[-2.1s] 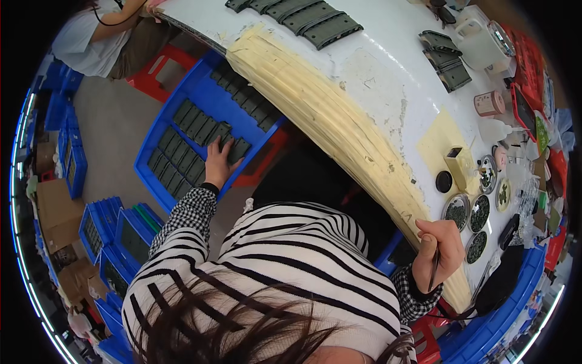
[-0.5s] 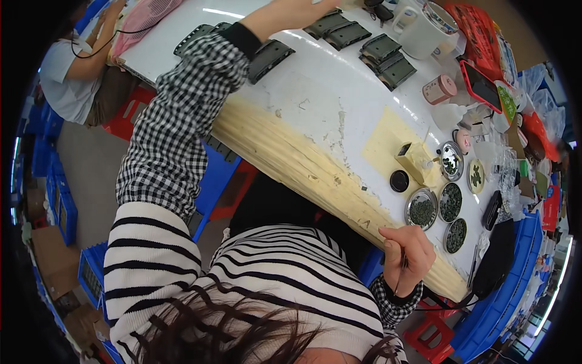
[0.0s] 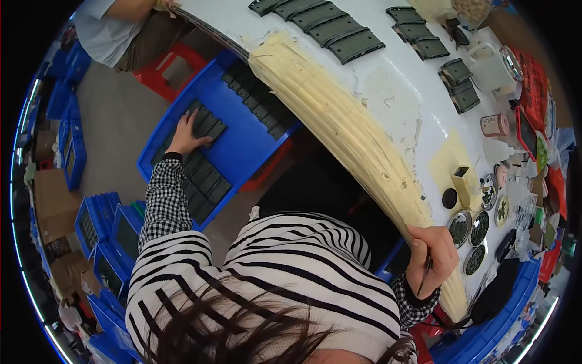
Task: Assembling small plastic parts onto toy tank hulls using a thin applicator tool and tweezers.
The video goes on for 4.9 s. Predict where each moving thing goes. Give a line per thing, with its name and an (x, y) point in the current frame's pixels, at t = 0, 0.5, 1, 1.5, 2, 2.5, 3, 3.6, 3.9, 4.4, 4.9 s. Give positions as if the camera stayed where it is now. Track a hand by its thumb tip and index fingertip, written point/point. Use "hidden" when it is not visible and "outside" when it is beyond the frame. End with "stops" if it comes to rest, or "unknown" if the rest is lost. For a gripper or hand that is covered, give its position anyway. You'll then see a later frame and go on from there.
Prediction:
metal tweezers: (426, 271) (414, 273) (423, 269) (427, 275) (431, 276) (417, 259) hidden hidden hidden (463, 272) (468, 247)
green toy tank hull: (172, 139) (172, 139) hidden hidden hidden (195, 107) (180, 115) (427, 81) (440, 146) (433, 169) (425, 187)
bunch of green toy tank hulls: (206, 123) (207, 117) (185, 74) (435, 27) (423, 32) stops
left hand: (208, 138)/(196, 109) (219, 138)/(211, 113) (203, 88)/(175, 68) (438, 44)/(430, 15) outside (200, 120)/(188, 104) (190, 111)/(178, 116) (417, 95)/(415, 63) (446, 187)/(444, 132) (439, 176)/(445, 163) (437, 187)/(441, 166)
right hand: (408, 234)/(415, 227) (395, 234)/(404, 226) (401, 237)/(411, 228) (410, 249)/(417, 243) (417, 246)/(424, 240) (392, 235)/(400, 224) unknown

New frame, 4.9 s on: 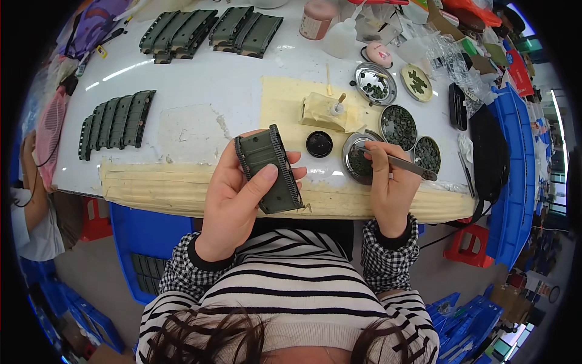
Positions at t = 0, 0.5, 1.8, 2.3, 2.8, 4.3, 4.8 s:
metal tweezers: (398, 163) (395, 197) (367, 192) (366, 192) (382, 183) (356, 196) (352, 197)
green toy tank hull: (268, 171) (282, 174) (297, 197) (297, 197) (292, 192) (249, 165) (249, 167)
left hand: (270, 166)/(269, 135) (280, 163)/(296, 170) (290, 165)/(297, 193) (290, 163)/(296, 193) (284, 166)/(302, 150) (243, 160)/(250, 134) (242, 161)/(253, 137)
right hand: (377, 148)/(372, 145) (357, 180)/(362, 161) (346, 192)/(326, 178) (342, 192)/(325, 178) (374, 173)/(346, 164) (332, 192)/(309, 176) (327, 190)/(308, 176)

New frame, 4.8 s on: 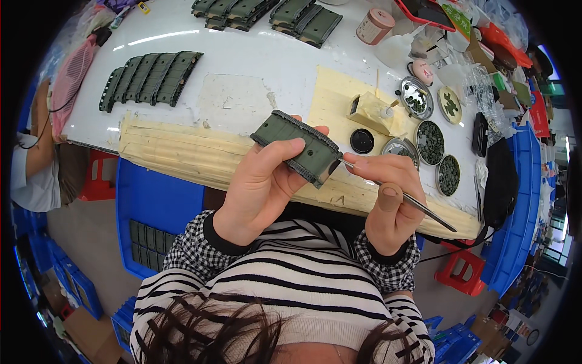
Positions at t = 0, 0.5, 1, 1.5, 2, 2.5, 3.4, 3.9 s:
metal tweezers: (398, 193) (397, 192) (392, 198) (386, 215) (387, 222) (390, 216) (387, 241) (419, 233)
green toy tank hull: (296, 148) (296, 148) (295, 149) (299, 154) (302, 156) (302, 154) (291, 118) (309, 139)
left hand: (294, 140)/(304, 120) (293, 139)/(303, 121) (294, 141)/(302, 120) (291, 147)/(304, 120) (292, 151)/(303, 121) (293, 148)/(305, 120) (245, 96)/(305, 115) (260, 116)/(304, 112)
right hand: (378, 182)/(359, 167) (374, 181)/(356, 166) (368, 180)/(353, 171) (361, 204)/(353, 185) (363, 213)/(356, 188) (373, 221)/(357, 185) (338, 247)/(354, 207) (404, 240)/(394, 182)

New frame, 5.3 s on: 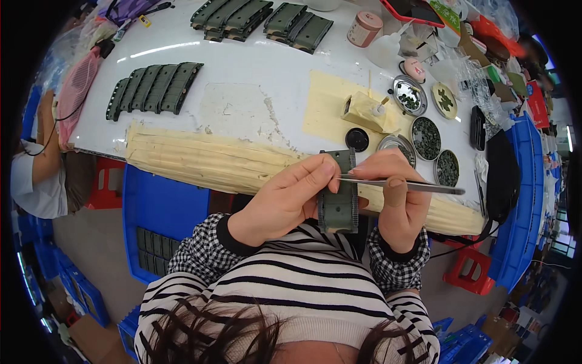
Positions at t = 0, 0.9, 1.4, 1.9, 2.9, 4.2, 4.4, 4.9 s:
metal tweezers: (400, 185) (366, 231) (405, 160) (399, 156) (384, 203) (405, 222) (397, 225) (387, 230)
green toy tank hull: (338, 191) (330, 180) (310, 149) (298, 145) (299, 142) (298, 131) (299, 123) (301, 124)
left hand: (322, 160)/(335, 186) (317, 155)/(335, 175) (297, 143)/(290, 101) (285, 135)/(283, 103) (283, 133)/(283, 106) (251, 113)/(294, 120) (257, 104)/(306, 119) (260, 104)/(308, 118)
right hand: (379, 179)/(362, 172) (329, 220)/(338, 186) (386, 145)/(377, 143) (376, 143)/(370, 140) (358, 188)/(345, 175) (416, 240)/(378, 192) (378, 235)/(367, 194) (348, 234)/(353, 195)

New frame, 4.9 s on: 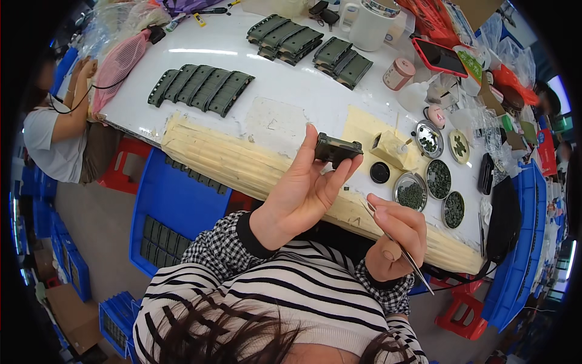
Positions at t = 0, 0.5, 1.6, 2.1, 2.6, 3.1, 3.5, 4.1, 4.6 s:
metal tweezers: (400, 247) (396, 246) (394, 244) (393, 246) (394, 251) (382, 254) (405, 250) (396, 249) (396, 249)
green toy tank hull: (337, 150) (341, 165) (340, 170) (341, 172) (342, 176) (340, 177) (334, 173) (338, 172) (339, 172)
left hand: (307, 126)/(343, 146) (309, 135)/(343, 144) (307, 143)/(333, 153) (304, 143)/(334, 154) (297, 145)/(329, 154) (295, 149)/(327, 155) (295, 155)/(323, 136) (318, 173)/(325, 127) (323, 176)/(321, 129)
right hand: (367, 247)/(376, 214) (364, 224)/(373, 205) (366, 221)/(373, 202) (358, 227)/(372, 205) (354, 234)/(372, 210) (361, 226)/(363, 211) (368, 237)/(385, 217) (361, 252)/(378, 216) (367, 237)/(379, 214)

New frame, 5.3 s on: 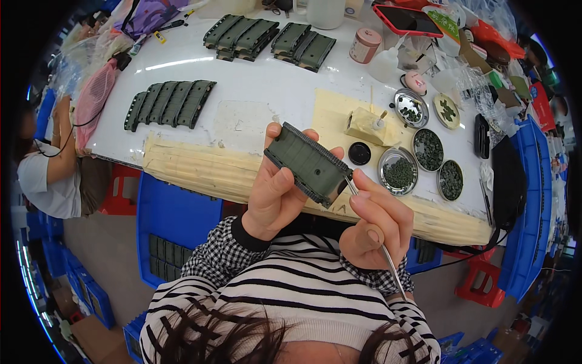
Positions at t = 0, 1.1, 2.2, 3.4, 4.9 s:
metal tweezers: (377, 237) (384, 207) (434, 148) (443, 150) (372, 237)
green toy tank hull: (307, 164) (321, 152) (323, 193) (319, 187) (330, 198)
left hand: (287, 174)/(278, 125) (269, 142)/(304, 132) (323, 209)/(334, 172) (321, 201)/(307, 133) (326, 219)/(332, 168)
right hand: (352, 223)/(355, 197) (340, 202)/(374, 184) (432, 147)/(436, 143) (438, 142)/(441, 143) (359, 188)/(361, 176)

